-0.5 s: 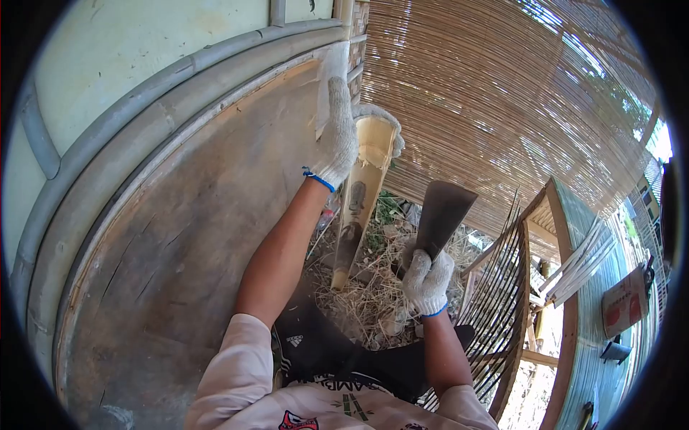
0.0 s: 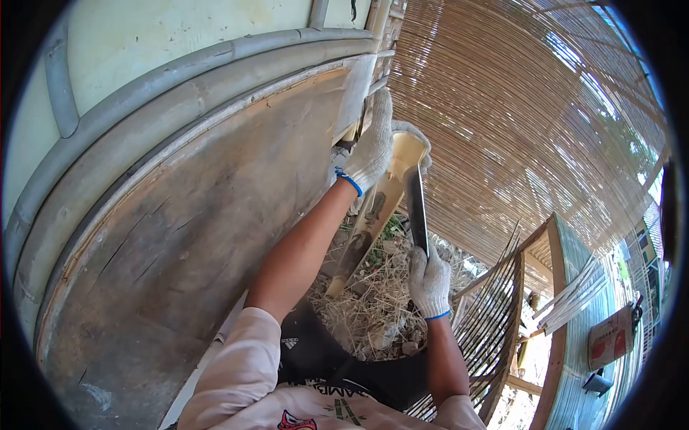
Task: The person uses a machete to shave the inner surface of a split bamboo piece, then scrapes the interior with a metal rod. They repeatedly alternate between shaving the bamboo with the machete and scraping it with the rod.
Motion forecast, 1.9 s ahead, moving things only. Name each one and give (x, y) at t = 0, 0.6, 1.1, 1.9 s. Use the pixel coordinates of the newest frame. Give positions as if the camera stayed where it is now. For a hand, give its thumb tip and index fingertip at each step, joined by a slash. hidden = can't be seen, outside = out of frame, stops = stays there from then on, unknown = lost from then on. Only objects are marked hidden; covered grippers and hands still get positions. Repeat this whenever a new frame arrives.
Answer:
right hand: (419, 250)/(416, 248) (419, 248)/(409, 265) (418, 240)/(414, 258) (416, 237)/(414, 245)

